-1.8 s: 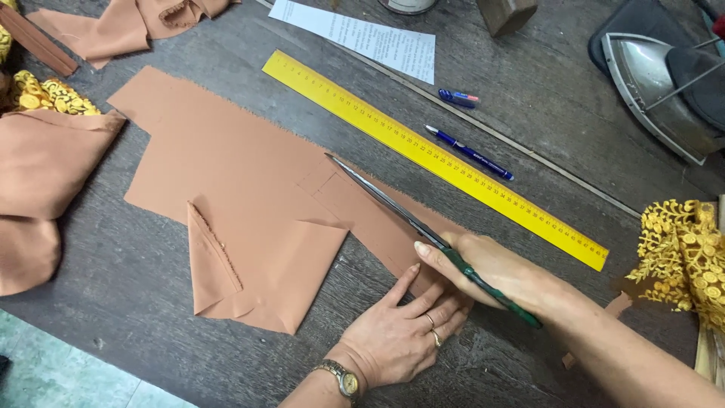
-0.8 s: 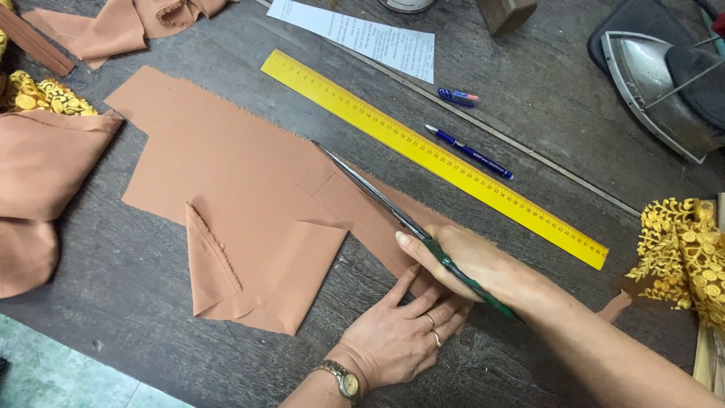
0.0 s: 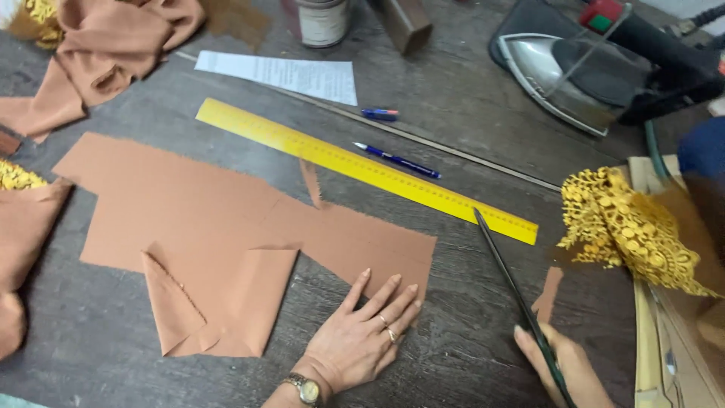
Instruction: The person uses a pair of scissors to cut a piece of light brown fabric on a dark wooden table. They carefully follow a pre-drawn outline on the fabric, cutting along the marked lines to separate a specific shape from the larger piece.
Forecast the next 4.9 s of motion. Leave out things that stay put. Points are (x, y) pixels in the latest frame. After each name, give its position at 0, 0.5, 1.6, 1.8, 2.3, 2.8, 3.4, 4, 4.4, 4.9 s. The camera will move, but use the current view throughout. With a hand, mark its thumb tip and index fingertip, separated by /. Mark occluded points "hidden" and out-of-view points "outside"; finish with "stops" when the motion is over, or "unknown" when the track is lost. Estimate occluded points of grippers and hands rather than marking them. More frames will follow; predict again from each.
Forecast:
green-handled tailor scissors: (524, 308) (561, 362) (557, 365) (569, 362) (531, 346) (350, 342) (268, 389) (214, 358) (185, 347) (184, 350)
large light brown fabric piece: (204, 232) (204, 232) (204, 232) (204, 232) (197, 232) (205, 229) (184, 222) (186, 210) (180, 191) (190, 194)
thin light brown fabric offcut: (312, 185) (311, 182) (544, 289) stops
left hand: (402, 349)/(423, 303) (384, 242)/(393, 228) (535, 324)/(545, 292) (459, 363)/(465, 346) (285, 330)/(252, 318) (272, 323)/(256, 304) (209, 298)/(190, 303) (162, 278)/(144, 280) (131, 247)/(112, 242) (199, 274)/(197, 275)
right hand: (515, 328)/(510, 331) (560, 379)/(552, 394) (547, 384)/(545, 391) (555, 387)/(546, 384) (518, 359)/(505, 358) (329, 354)/(339, 372) (248, 380)/(247, 377) (206, 352)/(184, 371) (173, 342)/(152, 360) (167, 347)/(167, 360)

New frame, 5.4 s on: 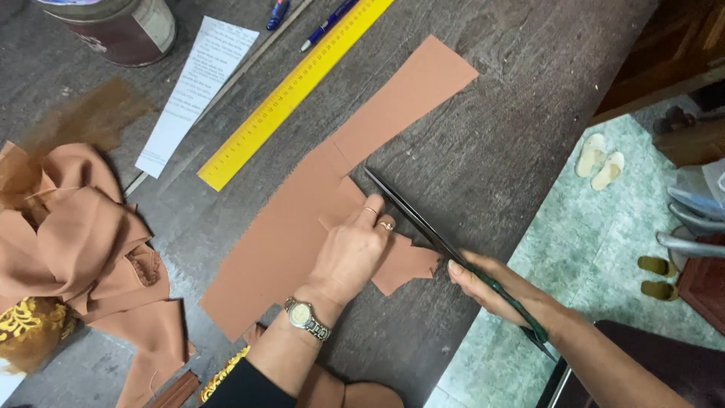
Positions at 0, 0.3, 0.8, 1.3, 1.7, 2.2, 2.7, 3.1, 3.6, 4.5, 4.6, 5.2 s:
green-handled tailor scissors: (453, 255) (456, 265) (442, 277) (437, 280) (417, 272) (409, 272) (406, 272) (405, 269) (406, 271) (405, 273) (405, 272) (402, 263)
large light brown fabric piece: (300, 236) (301, 242) (295, 238) (297, 227) (295, 222) (290, 226) (292, 225) (305, 226) stops
left hand: (389, 225)/(374, 243) (380, 240)/(381, 236) (372, 248)/(373, 243) (369, 246)/(372, 242) stops
right hand: (450, 264)/(435, 250) (461, 276)/(456, 258) (450, 271)/(440, 305) (446, 266)/(422, 302) (408, 276)/(425, 305) (391, 272)/(406, 300) (393, 269)/(413, 304) (393, 270)/(406, 301) (392, 271)/(408, 304) (391, 271)/(381, 284) (392, 272)/(390, 299) (388, 261)/(369, 262)

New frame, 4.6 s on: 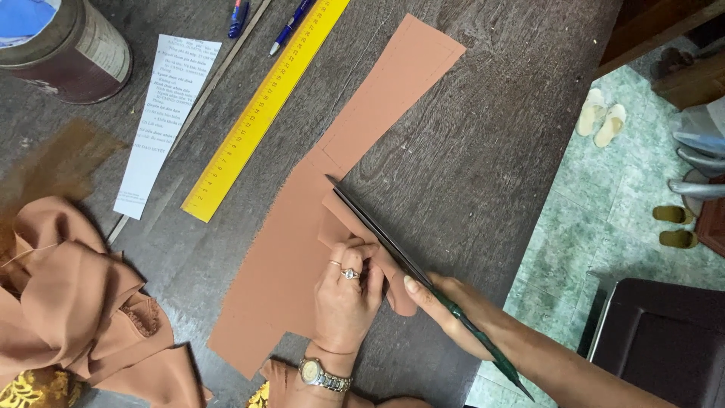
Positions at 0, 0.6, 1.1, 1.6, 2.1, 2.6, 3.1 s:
green-handled tailor scissors: (419, 279) (414, 270) (413, 270) (407, 257) (409, 253) (403, 252) (421, 283)
large light brown fabric piece: (291, 261) (292, 260) (290, 261) (291, 260) (293, 258) (292, 257) (282, 287)
left hand: (370, 259)/(373, 254) (372, 260)/(373, 257) (372, 262)/(373, 255) (374, 258)/(374, 256) (376, 256)/(376, 253) (378, 256)/(377, 253) (363, 285)/(362, 273)
right hand: (405, 282)/(408, 309) (400, 273)/(379, 273) (396, 275)/(398, 296) (390, 259)/(380, 266) (391, 258)/(390, 276) (382, 251)/(375, 273) (419, 300)/(444, 305)

